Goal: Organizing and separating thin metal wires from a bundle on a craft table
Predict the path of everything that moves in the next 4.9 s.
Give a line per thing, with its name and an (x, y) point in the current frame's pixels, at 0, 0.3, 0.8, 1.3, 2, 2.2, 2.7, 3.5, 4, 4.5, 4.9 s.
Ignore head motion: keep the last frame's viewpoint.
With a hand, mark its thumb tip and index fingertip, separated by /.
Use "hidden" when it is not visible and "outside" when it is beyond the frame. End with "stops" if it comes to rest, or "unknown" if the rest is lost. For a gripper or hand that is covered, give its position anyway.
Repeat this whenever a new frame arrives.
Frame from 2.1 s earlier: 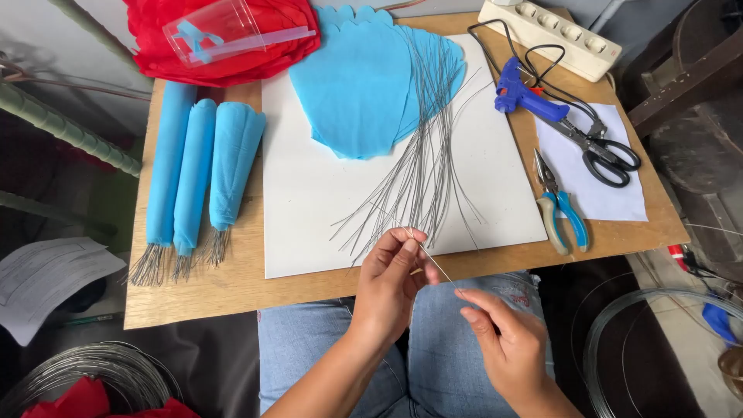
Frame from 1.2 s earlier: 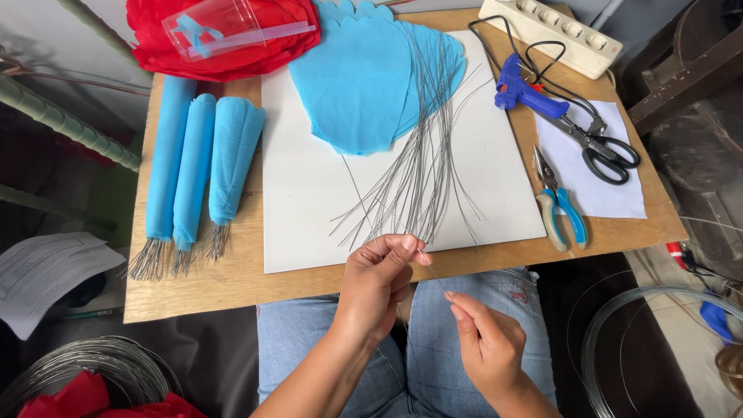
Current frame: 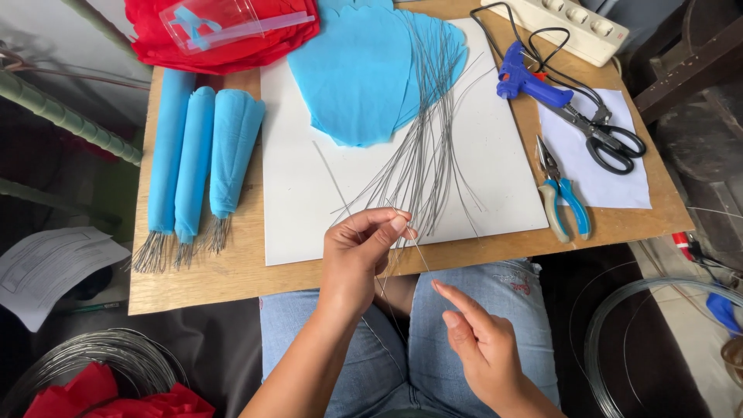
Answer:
thin metal wire strands: (406, 232) (406, 230) (388, 211) (415, 234) (419, 243) (416, 247) (401, 234) (402, 227) (405, 228) (405, 232) (367, 206)
left hand: (402, 220)/(405, 217) (402, 217)/(408, 214) (372, 187)/(409, 185) (399, 195)/(427, 188) (409, 222)/(415, 207) (402, 223)/(410, 205) (381, 204)/(398, 191) (390, 204)/(401, 194) (390, 201)/(402, 193) (389, 196)/(404, 181) (352, 192)/(364, 175)
right hand: (452, 316)/(437, 286) (455, 315)/(434, 290) (444, 280)/(436, 273) (432, 285)/(429, 287) (451, 296)/(443, 291) (442, 303)/(444, 289) (436, 298)/(431, 291) (435, 280)/(428, 271) (430, 286)/(421, 278) (429, 290)/(411, 280) (591, 226)/(590, 173)

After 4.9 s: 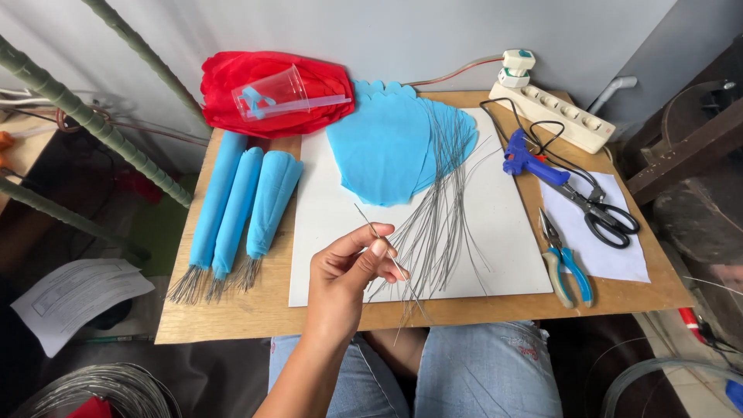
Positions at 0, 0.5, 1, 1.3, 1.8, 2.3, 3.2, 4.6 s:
thin metal wire strands: (392, 258) (423, 273) (426, 281) (424, 292) (418, 287) (418, 281) (422, 316) (417, 305)
left hand: (381, 245)/(392, 232) (415, 267)/(425, 255) (418, 268)/(427, 251) (423, 272)/(424, 243) (408, 263)/(419, 246) (412, 265)/(424, 252) (416, 295)/(426, 288) (408, 283)/(413, 276)
right hand: (587, 291)/(584, 246) (588, 333)/(589, 317) (439, 324)/(439, 313) (431, 325)/(433, 322) (423, 324)/(429, 327) (424, 318)/(422, 317) (425, 357)/(429, 354) (433, 346)/(434, 349)

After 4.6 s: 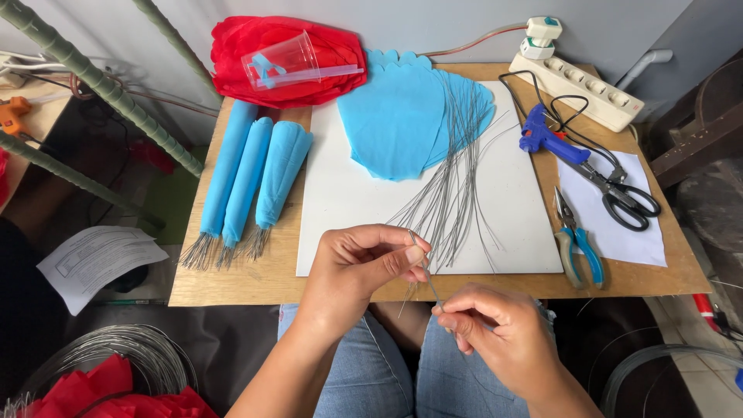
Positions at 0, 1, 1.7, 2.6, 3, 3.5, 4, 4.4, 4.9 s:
thin metal wire strands: (427, 276) (433, 255) (423, 256) (454, 280) (454, 273) (448, 275) (445, 278) (445, 279) (408, 237)
left hand: (419, 253)/(425, 247) (434, 232)/(436, 226) (424, 234)/(430, 226) (456, 296)/(466, 284) (461, 297)/(467, 290) (455, 295)/(463, 294) (453, 297)/(461, 294) (452, 298)/(460, 295) (417, 263)/(425, 257)
right hand: (442, 318)/(443, 321) (444, 284)/(441, 272) (433, 289)/(427, 284) (447, 261)/(440, 249) (444, 259)/(442, 248) (434, 260)/(432, 248) (434, 263)/(431, 247) (433, 265)/(430, 249) (440, 303)/(439, 293)

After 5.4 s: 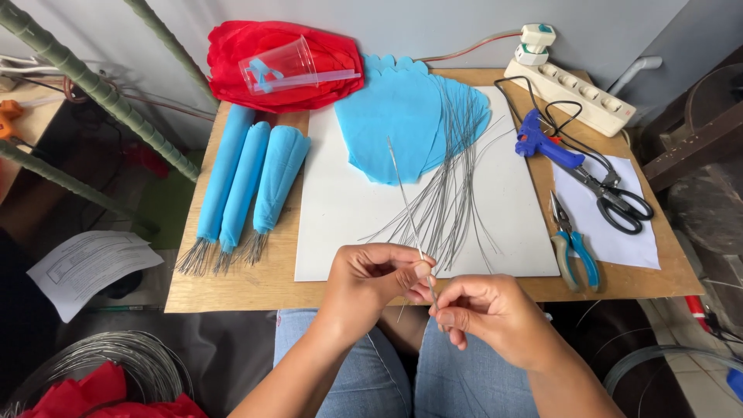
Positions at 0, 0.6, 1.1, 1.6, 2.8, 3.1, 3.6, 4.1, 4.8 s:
thin metal wire strands: (420, 250) (431, 244) (432, 235) (424, 234) (436, 241) (418, 238) (403, 241) (355, 310) (468, 391)
left hand: (425, 268)/(431, 265) (424, 271)/(430, 252) (441, 296)/(447, 294) (438, 288)/(443, 284) (448, 312)/(448, 313) (445, 306)/(448, 305) (441, 286)/(444, 285) (463, 410)/(456, 386) (459, 394)/(454, 404)
right hand: (436, 316)/(435, 317) (434, 279)/(431, 282) (431, 258)/(430, 259) (426, 250)/(425, 252) (434, 271)/(435, 276) (424, 267)/(425, 271) (468, 327)/(465, 320) (469, 346)/(468, 351) (506, 389)/(497, 395)

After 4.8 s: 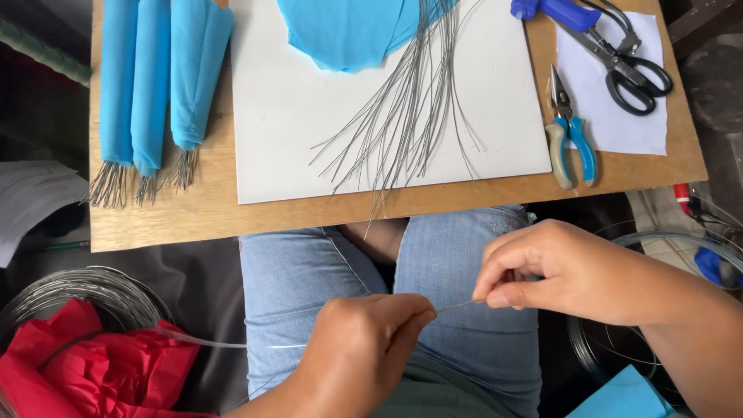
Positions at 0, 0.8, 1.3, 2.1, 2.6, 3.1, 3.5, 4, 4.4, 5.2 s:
thin metal wire strands: (441, 309) (429, 300) (416, 288) (426, 243) (423, 245) (416, 270) (416, 265) (432, 280) (438, 297) (287, 366)
blue-handled needle-nose pliers: (567, 125) (567, 125) (564, 123) (559, 119) (567, 323) (466, 274) (448, 300) (455, 303) (479, 325) (461, 322)
left hand: (430, 315)/(425, 325) (417, 307)/(418, 320) (408, 293)/(418, 306) (416, 245)/(426, 257) (412, 247)/(425, 257) (404, 275)/(419, 282) (403, 269)/(419, 278) (421, 281)/(437, 291) (436, 307)/(443, 317) (432, 344)/(433, 361)
right hand: (485, 304)/(474, 310) (457, 292)/(458, 300) (422, 273)/(427, 286) (566, 147)/(582, 153) (561, 331)/(551, 354) (490, 302)/(476, 302) (470, 329)/(446, 324) (474, 332)/(452, 306) (496, 353)/(478, 336) (464, 325)/(438, 324)

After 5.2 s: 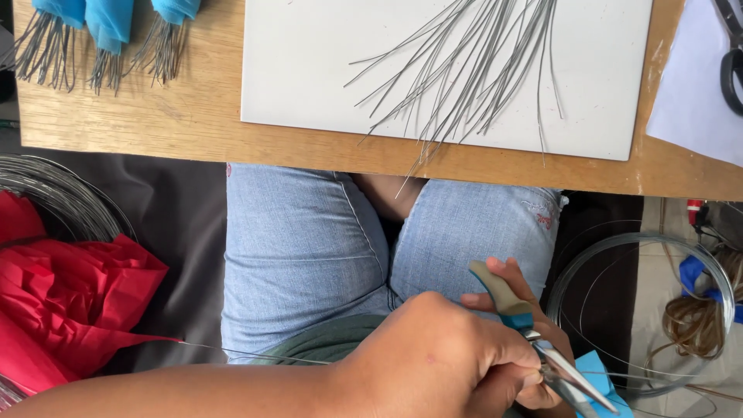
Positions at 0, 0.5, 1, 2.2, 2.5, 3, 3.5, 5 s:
thin metal wire strands: (319, 362) (319, 357) (318, 352) (319, 353) (529, 329) (506, 279) (470, 273) (496, 20)
blue-handled needle-nose pliers: (528, 334) (529, 334) (529, 339) (522, 339) (516, 317) (491, 291) (532, 269) (425, 276)
left hand: (514, 371)/(519, 397) (512, 379)/(534, 395) (496, 380)/(534, 393) (513, 369)/(511, 395) (507, 331)/(508, 360) (501, 283)/(496, 304) (464, 276)/(463, 289) (480, 263)/(484, 283)
right hand: (521, 334)/(476, 317) (509, 330)/(504, 334) (517, 341)/(508, 340) (509, 342)/(495, 331) (480, 318)/(517, 306) (464, 286)/(465, 280) (495, 274)/(496, 280) (410, 283)/(417, 260)

